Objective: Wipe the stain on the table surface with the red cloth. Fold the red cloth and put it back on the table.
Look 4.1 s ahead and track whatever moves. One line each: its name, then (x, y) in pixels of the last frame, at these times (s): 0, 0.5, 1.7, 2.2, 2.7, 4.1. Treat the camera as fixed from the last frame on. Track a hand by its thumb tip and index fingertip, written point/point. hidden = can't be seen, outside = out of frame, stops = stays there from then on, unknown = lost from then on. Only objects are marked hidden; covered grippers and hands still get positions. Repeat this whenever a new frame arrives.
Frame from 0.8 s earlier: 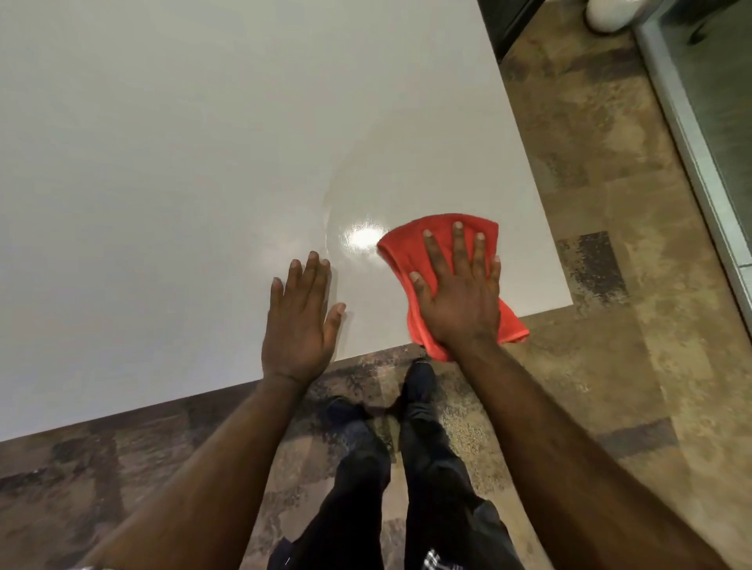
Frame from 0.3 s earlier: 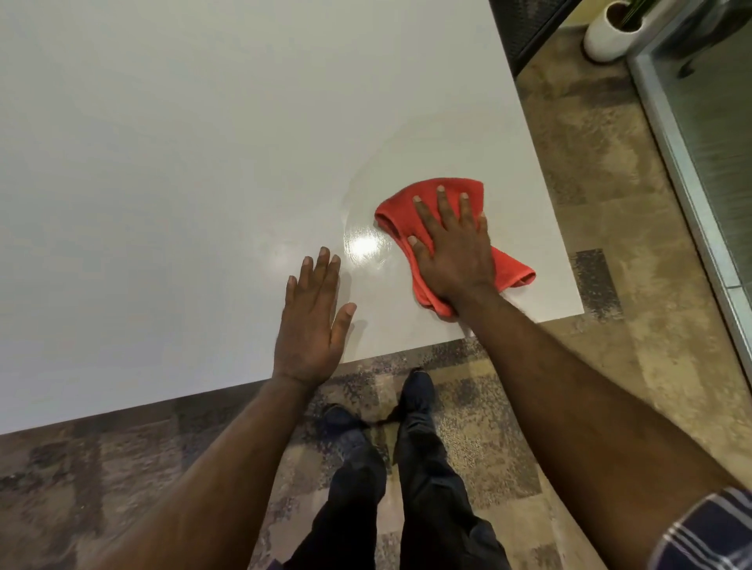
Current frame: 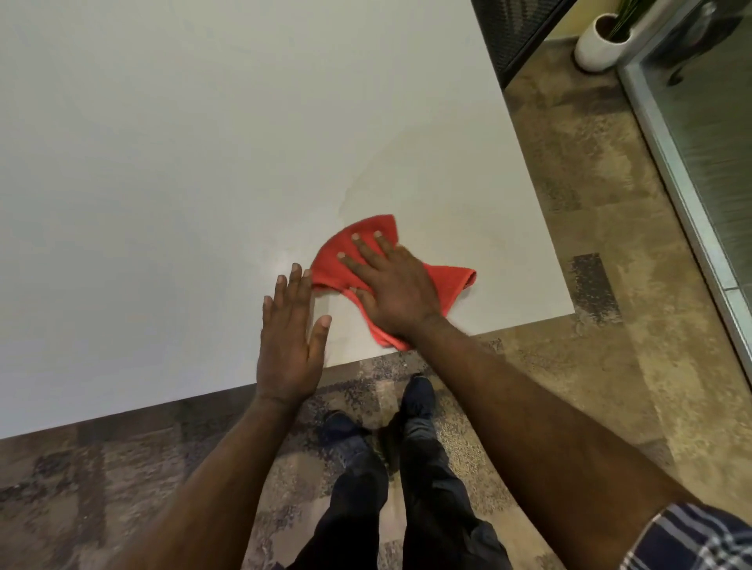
red cloth: (385, 277) (390, 296) (589, 371) (509, 311) (537, 193) outside
left hand: (322, 311)/(304, 273) (296, 328)/(273, 284) (348, 345)/(337, 288) (437, 258)/(426, 259) (446, 138)/(447, 144) outside
right hand: (353, 288)/(346, 254) (365, 293)/(357, 262) (572, 342)/(589, 303) (454, 318)/(425, 260) (539, 251)/(602, 47) outside

